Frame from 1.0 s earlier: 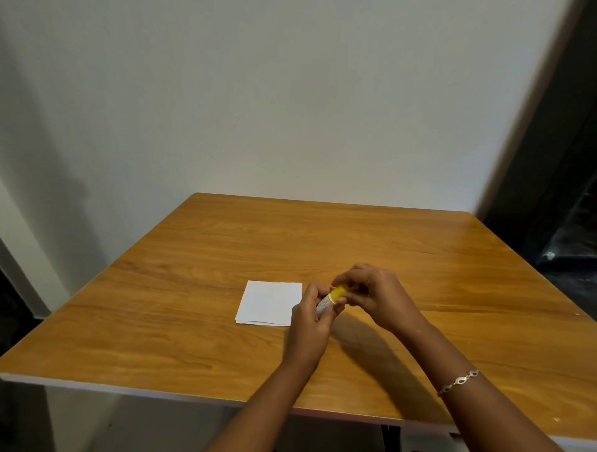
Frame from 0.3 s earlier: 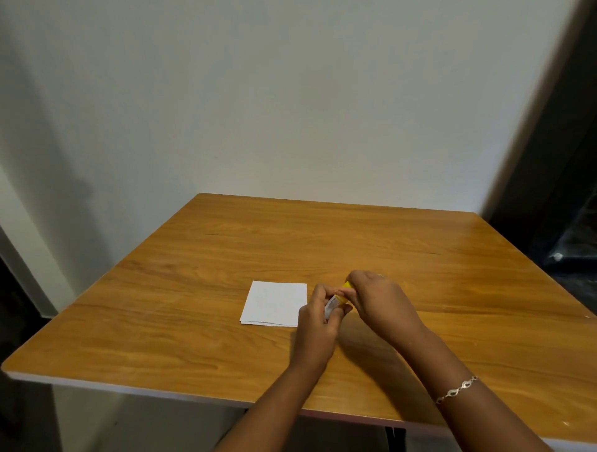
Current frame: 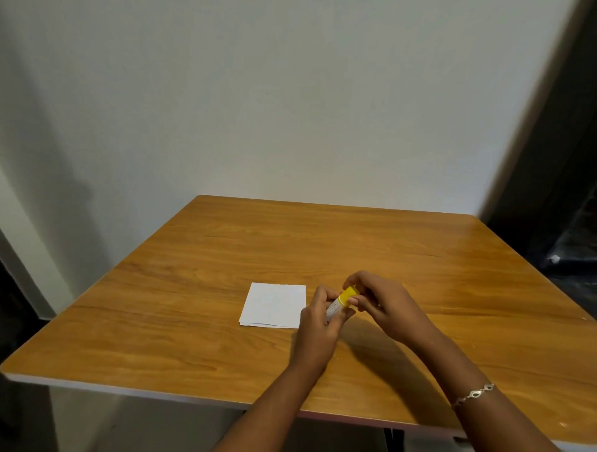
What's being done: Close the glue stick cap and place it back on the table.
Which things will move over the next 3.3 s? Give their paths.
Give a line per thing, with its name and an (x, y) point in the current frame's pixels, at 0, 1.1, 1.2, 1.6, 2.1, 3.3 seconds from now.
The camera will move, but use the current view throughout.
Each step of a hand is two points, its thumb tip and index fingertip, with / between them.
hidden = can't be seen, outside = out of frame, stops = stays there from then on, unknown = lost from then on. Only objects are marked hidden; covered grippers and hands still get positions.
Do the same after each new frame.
glue stick with yellow cap: (340, 304) (343, 307) (342, 308) (349, 302) (349, 285) (347, 284)
left hand: (354, 306)/(342, 295) (341, 312)/(347, 287) (340, 314)/(345, 288) (347, 312)/(344, 282) (298, 301)/(297, 291) (312, 337)/(309, 315)
right hand: (345, 295)/(342, 284) (343, 291)/(328, 289) (340, 292)/(331, 290) (343, 300)/(342, 296) (340, 281)/(345, 276) (327, 389)/(311, 358)

